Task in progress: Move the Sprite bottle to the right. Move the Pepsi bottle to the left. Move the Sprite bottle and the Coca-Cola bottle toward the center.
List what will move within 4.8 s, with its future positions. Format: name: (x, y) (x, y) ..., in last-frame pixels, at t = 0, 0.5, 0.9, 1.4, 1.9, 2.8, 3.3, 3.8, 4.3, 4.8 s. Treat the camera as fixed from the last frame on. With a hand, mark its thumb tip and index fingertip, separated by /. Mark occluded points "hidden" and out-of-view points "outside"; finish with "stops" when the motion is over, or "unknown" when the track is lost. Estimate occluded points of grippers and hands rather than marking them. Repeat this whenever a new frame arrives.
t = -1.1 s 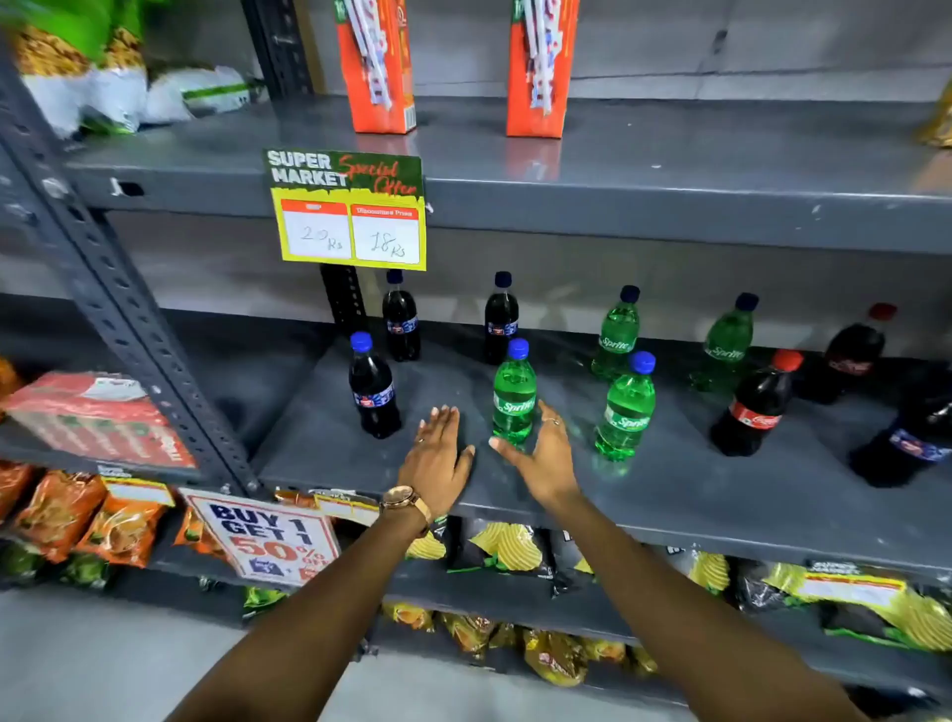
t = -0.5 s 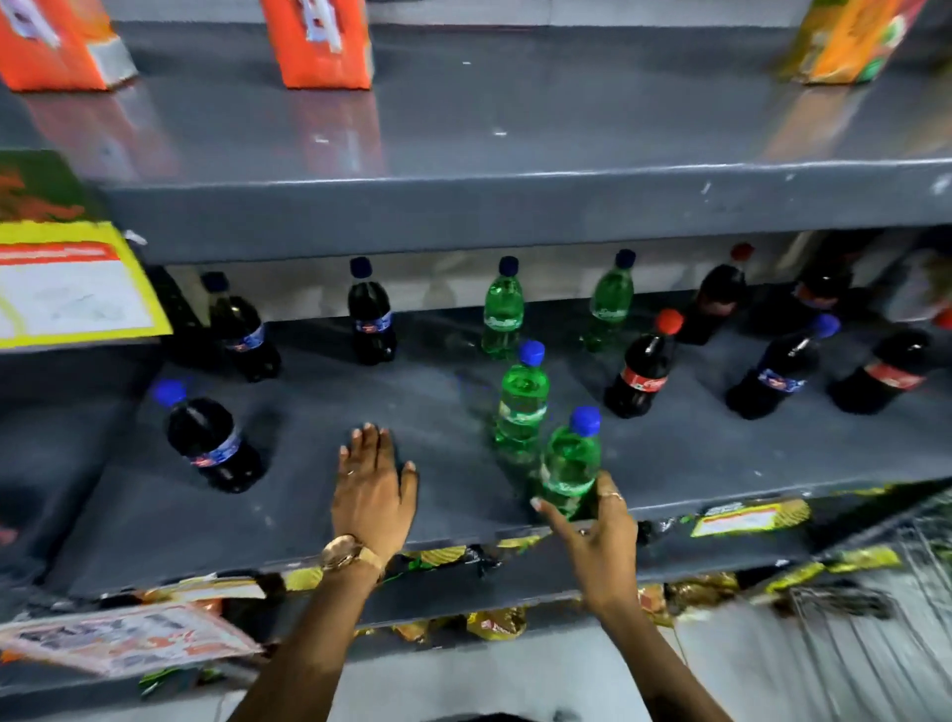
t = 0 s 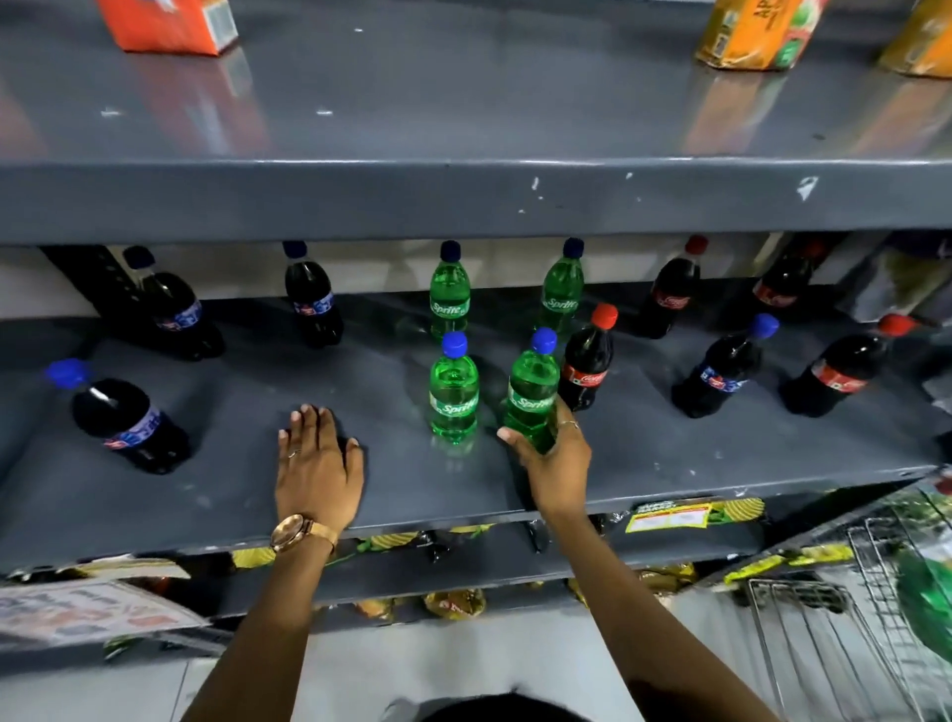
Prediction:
green Sprite bottle: (531, 390) (532, 386) (532, 386) (532, 386) (532, 386) (532, 386) (593, 390) (600, 382) (596, 378) (593, 379)
Pepsi bottle with blue cap: (723, 371) (722, 369) (643, 436) (315, 430) (310, 401) stops
Coca-Cola bottle with red cap: (585, 362) (585, 362) (585, 362) (585, 362) (585, 362) (589, 370) (700, 387) (726, 376) stops
left hand: (348, 442)/(317, 410) (359, 438)/(316, 405) (354, 441)/(320, 408) (278, 458)/(256, 418) (270, 461)/(256, 418) (565, 461)/(506, 414) (621, 424)/(581, 412) (634, 414)/(592, 406) (632, 409)/(580, 396) (626, 410)/(580, 402)
right hand: (497, 429)/(534, 394) (665, 397)/(724, 376) (598, 469)/(632, 458) (285, 476)/(329, 439) (291, 448)/(318, 409) (554, 415)/(588, 385) (659, 422)/(684, 394) (686, 412)/(707, 384) stops

